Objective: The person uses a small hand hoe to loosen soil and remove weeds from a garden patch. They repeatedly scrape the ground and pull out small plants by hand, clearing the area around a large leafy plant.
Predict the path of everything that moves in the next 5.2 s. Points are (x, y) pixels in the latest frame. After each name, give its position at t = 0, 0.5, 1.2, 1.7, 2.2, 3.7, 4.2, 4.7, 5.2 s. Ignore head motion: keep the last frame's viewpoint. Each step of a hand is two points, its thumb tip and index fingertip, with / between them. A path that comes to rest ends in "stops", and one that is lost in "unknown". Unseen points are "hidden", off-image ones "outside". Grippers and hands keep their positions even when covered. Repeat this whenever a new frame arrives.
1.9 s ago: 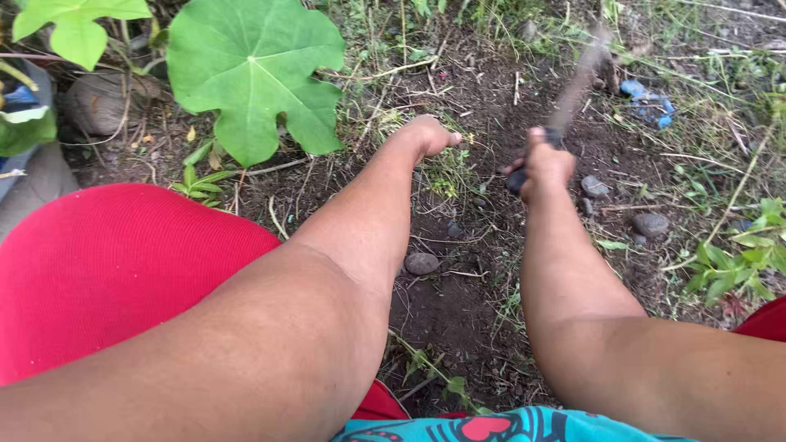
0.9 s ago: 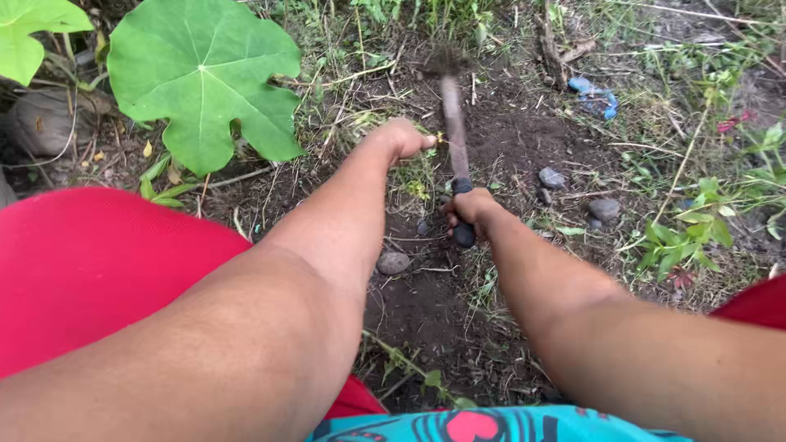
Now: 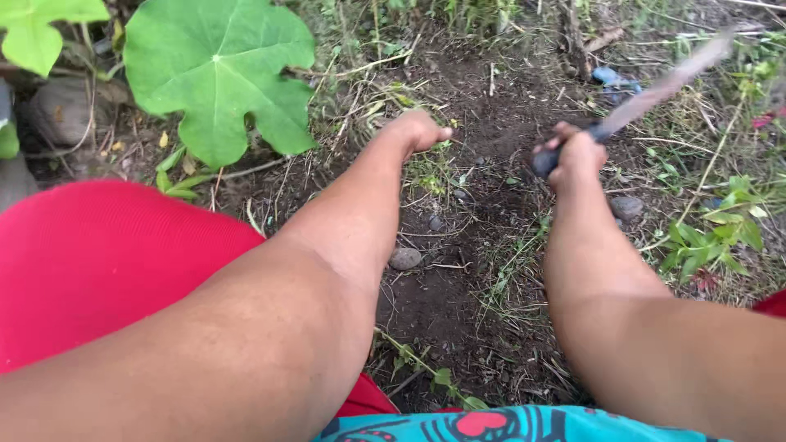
machete with black handle: (630, 109) (526, 122) (566, 106) (562, 103) (476, 127) (649, 96) (607, 104) (480, 115) (458, 116)
left hand: (450, 135)/(428, 135) (450, 135)/(424, 133) (450, 135)/(424, 135) (458, 128)/(433, 128) (457, 135)/(435, 127) (458, 137)/(434, 132) (460, 139)/(437, 131) (461, 133)/(439, 129) (465, 133)/(444, 129)
right hand: (564, 127)/(564, 130) (501, 169)/(500, 168) (507, 135)/(507, 134) (521, 142)/(525, 140) (479, 187)/(488, 181) (557, 109)/(559, 112) (555, 124)/(554, 124) (468, 160)/(476, 157) (446, 159)/(448, 159)

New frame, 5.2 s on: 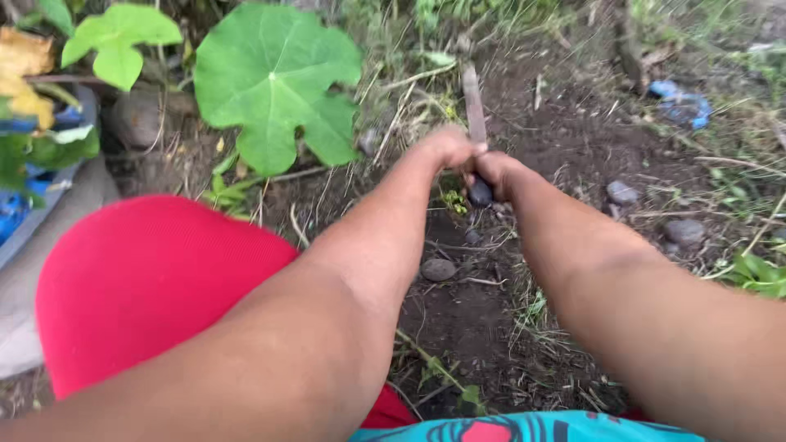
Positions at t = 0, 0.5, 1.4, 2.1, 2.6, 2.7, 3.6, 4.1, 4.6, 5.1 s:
machete with black handle: (476, 129) (470, 100) (492, 115) (733, 25) (494, 130) (532, 123) (489, 61) (566, 97) (466, 100) (613, 136)
left hand: (483, 146)/(462, 141) (476, 144)/(458, 142) (470, 146)/(446, 146) (456, 150)/(435, 142) (452, 148)/(429, 149) (455, 147)/(433, 148) (442, 146)/(434, 146) (453, 145)/(430, 142) (452, 145)/(430, 146) (452, 142)/(431, 139)
right hand: (464, 172)/(466, 171) (467, 148)/(481, 148) (487, 154)/(497, 169) outside/(727, 12) (491, 150)/(489, 173) (510, 135)/(504, 158) (474, 81)/(471, 100) (563, 93)/(554, 100) (458, 128)/(470, 139) (563, 154)/(568, 172)

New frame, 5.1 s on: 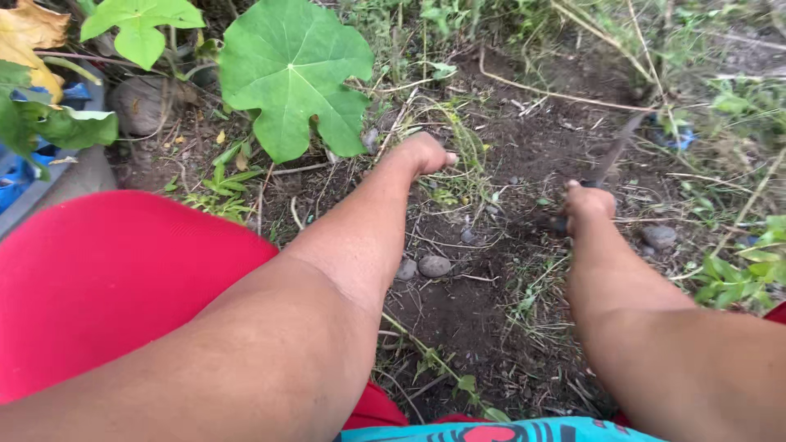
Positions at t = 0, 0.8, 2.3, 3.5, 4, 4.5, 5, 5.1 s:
machete with black handle: (607, 162) (551, 81) (456, 161) (571, 104) (586, 100) (469, 173) (415, 112) (420, 121)
left hand: (454, 157)/(433, 153) (455, 158)/(434, 156) (444, 151)/(429, 149) (441, 161)/(417, 156) (445, 156)/(423, 153) (441, 158)/(421, 154) (429, 161)/(417, 157) (432, 160)/(417, 157)
right hand: (559, 176)/(563, 193) (561, 98)/(544, 108) (473, 213)/(487, 210) (550, 110)/(527, 130) (565, 118)/(553, 135) (469, 205)/(478, 206) (431, 163)/(450, 157) (429, 157)/(447, 146)

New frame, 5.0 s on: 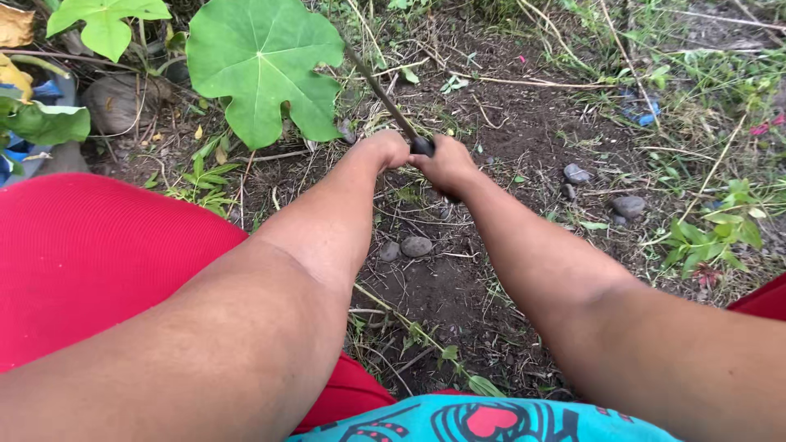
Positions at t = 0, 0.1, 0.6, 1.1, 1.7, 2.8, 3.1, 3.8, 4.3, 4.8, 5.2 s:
machete with black handle: (394, 110) (399, 119) (599, 144) (451, 88) (440, 123) (522, 99) (398, 83) (515, 125) (557, 142) (464, 167) (501, 125)
left hand: (411, 160)/(399, 156) (414, 158)/(400, 156) (414, 161)/(394, 157) (418, 160)/(398, 158) (425, 165)/(404, 162) (432, 168)/(416, 164) (426, 169)/(413, 163) (424, 168)/(410, 165) (414, 179)/(405, 175) (410, 183)/(394, 178) (407, 184)/(390, 180)
right hand: (411, 161)/(430, 154) (410, 155)/(428, 144) (557, 138)/(564, 153) (456, 116)/(465, 118) (439, 134)/(437, 153) (487, 131)/(495, 133) (407, 123)/(420, 95) (497, 152)/(509, 157) (539, 180)/(554, 185) (475, 195)/(479, 203) (469, 148)/(475, 152)

